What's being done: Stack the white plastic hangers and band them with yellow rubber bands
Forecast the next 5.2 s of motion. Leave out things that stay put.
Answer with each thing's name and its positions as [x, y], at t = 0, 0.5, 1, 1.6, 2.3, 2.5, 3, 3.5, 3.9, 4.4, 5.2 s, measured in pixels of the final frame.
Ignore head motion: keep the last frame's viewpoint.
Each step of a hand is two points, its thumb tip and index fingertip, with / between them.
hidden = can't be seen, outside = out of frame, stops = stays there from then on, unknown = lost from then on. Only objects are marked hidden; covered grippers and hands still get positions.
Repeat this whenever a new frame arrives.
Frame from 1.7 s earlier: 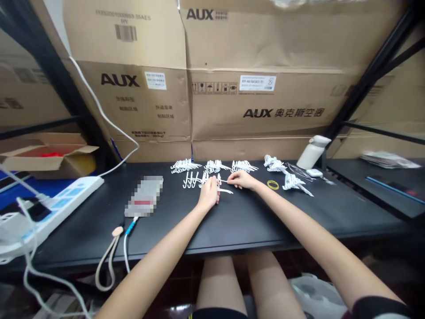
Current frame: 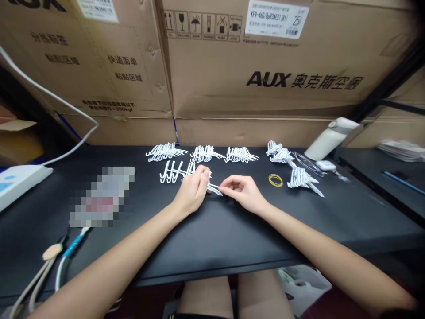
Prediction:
stack of white plastic hangers: [210, 187] [211, 190] [215, 190] [215, 191] [213, 195] [214, 194] [214, 195] [215, 192] [214, 193] [216, 196] [217, 199]
left hand: [208, 173]/[212, 179] [211, 177]/[215, 180] [215, 179]/[218, 185] [222, 187]/[222, 186] [222, 182]/[224, 193] [221, 189]/[221, 197] [221, 188]/[220, 195] [223, 185]/[225, 191] [221, 180]/[227, 184] [226, 183]/[227, 186] [225, 185]/[226, 193]
right hand: [219, 190]/[221, 191] [216, 194]/[216, 195] [217, 196]/[215, 204] [215, 195]/[219, 210] [219, 198]/[219, 206] [221, 197]/[220, 203] [223, 197]/[222, 205] [222, 194]/[223, 203] [222, 196]/[226, 206] [221, 198]/[224, 209] [227, 201]/[231, 212]

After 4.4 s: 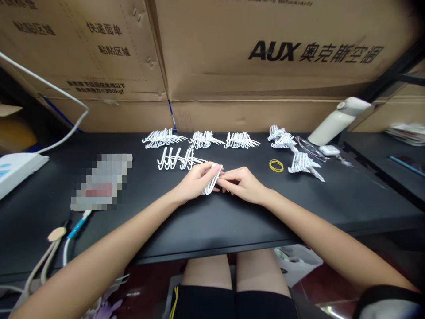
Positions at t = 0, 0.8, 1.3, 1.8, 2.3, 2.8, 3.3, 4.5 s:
stack of white plastic hangers: [213, 181] [215, 183] [215, 183] [214, 182] [213, 182] [213, 181] [213, 182] [196, 201]
left hand: [224, 167]/[225, 171] [223, 169]/[224, 178] [222, 169]/[223, 178] [222, 168]/[220, 178] [220, 167]/[220, 175] [225, 167]/[221, 176] [225, 166]/[224, 173] [218, 187]/[217, 197]
right hand: [218, 183]/[222, 193] [224, 186]/[229, 196] [223, 182]/[220, 193] [223, 183]/[226, 193] [224, 183]/[231, 196] [222, 181]/[223, 188] [220, 184]/[220, 189] [196, 161]/[198, 160]

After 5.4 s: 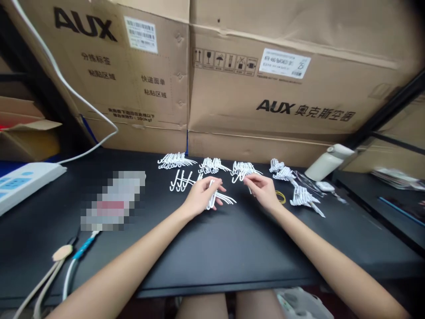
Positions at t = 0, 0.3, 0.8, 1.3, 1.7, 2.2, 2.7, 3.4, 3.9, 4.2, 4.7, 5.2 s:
stack of white plastic hangers: [214, 196] [219, 199] [221, 201] [223, 205] [220, 207] [221, 214] [221, 206] [223, 202] [223, 201] [223, 207] [223, 213] [217, 196]
white plastic hanger: [247, 183] [232, 190] hidden hidden hidden hidden hidden hidden hidden hidden hidden hidden
white plastic hanger: hidden [202, 181] [202, 181] [202, 181] [202, 181] [201, 182] [234, 183] [232, 194] hidden hidden hidden hidden
white plastic hanger: hidden [201, 182] [201, 182] [201, 182] [201, 182] [201, 182] [201, 182] [201, 182] [201, 182] [201, 182] [205, 182] [235, 180]
left hand: [224, 181]/[223, 186] [228, 185]/[227, 187] [233, 190]/[231, 189] [233, 193]/[233, 196] [235, 194]/[233, 200] [238, 204]/[234, 211] [234, 192]/[231, 198] [230, 189]/[229, 189] [233, 189]/[231, 188] [237, 194]/[234, 198] [238, 201]/[235, 210] [226, 181]/[223, 183]
right hand: [243, 180]/[242, 182] [237, 194]/[234, 197] [231, 204]/[227, 206] [230, 206]/[226, 209] [233, 190]/[231, 196] [207, 186]/[208, 188] [239, 189]/[240, 190] [239, 200]/[238, 201] [238, 205]/[234, 207] [238, 185]/[234, 191] [210, 186]/[210, 189] [240, 186]/[240, 187]

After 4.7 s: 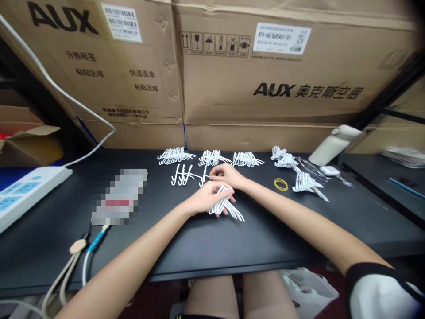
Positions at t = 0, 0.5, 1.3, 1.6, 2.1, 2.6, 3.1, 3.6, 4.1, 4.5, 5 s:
stack of white plastic hangers: [222, 203] [216, 188] [218, 189] [219, 190] [221, 194] [219, 197] [216, 193] [214, 186] stops
white plastic hanger: [204, 175] [233, 171] [224, 186] hidden hidden hidden hidden hidden hidden hidden hidden
white plastic hanger: [189, 174] [189, 174] [189, 174] [189, 174] [189, 174] [189, 174] [212, 171] [229, 167] [227, 175] [220, 183] [220, 182]
left hand: [237, 191]/[235, 199] [224, 172]/[222, 174] [226, 178]/[225, 177] [226, 178]/[225, 177] [233, 189]/[230, 181] [231, 188]/[232, 189] [226, 180]/[228, 181] [222, 172]/[222, 171] [224, 176]/[223, 173] stops
right hand: [210, 178]/[210, 180] [239, 176]/[239, 177] [232, 188]/[231, 191] [233, 190]/[231, 193] [228, 195]/[229, 196] [210, 179]/[204, 177] [223, 177]/[224, 178] [240, 176]/[242, 177] [240, 183]/[241, 184] [236, 187]/[235, 189] [236, 186]/[235, 188]

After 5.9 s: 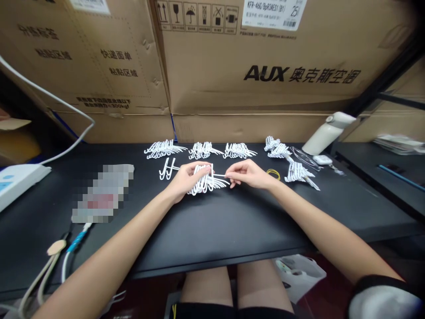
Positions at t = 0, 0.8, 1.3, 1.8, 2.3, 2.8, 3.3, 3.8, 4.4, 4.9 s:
stack of white plastic hangers: [202, 180] [202, 180] [203, 179] [205, 179] [209, 184] [209, 188] [203, 197] [203, 195] [200, 185] [200, 184]
white plastic hanger: [171, 167] [171, 167] [171, 167] [171, 167] [171, 167] [171, 167] [171, 167] [192, 165] [215, 171] [213, 173]
left hand: [212, 168]/[213, 166] [212, 169]/[212, 165] [213, 168]/[213, 166] [214, 168]/[213, 167] [218, 176]/[216, 171] [224, 187]/[219, 178] [219, 194]/[217, 190] [218, 194]/[217, 189] [215, 178]/[211, 174] [213, 178]/[208, 170]
right hand: [226, 178]/[226, 181] [226, 176]/[224, 179] [221, 179]/[222, 182] [222, 179]/[222, 185] [219, 187]/[217, 190] [217, 192]/[219, 195] [206, 166]/[207, 169] [200, 171]/[201, 173] [224, 177]/[224, 177] [224, 179]/[224, 180]

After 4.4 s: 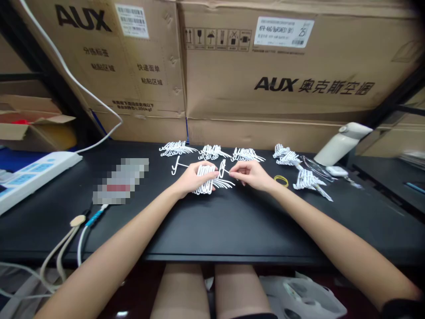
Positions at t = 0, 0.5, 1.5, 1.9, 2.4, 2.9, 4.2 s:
left hand: [221, 173]/[218, 171] [219, 174]/[215, 168] [220, 174]/[212, 173] [220, 173]/[214, 172] [221, 174]/[217, 172] [224, 183]/[221, 175] [224, 185]/[222, 177]
right hand: [230, 175]/[230, 176] [230, 176]/[230, 178] [226, 182]/[224, 184] [224, 182]/[221, 180] [223, 184]/[219, 183] [218, 191]/[217, 197] [217, 195]/[212, 195]

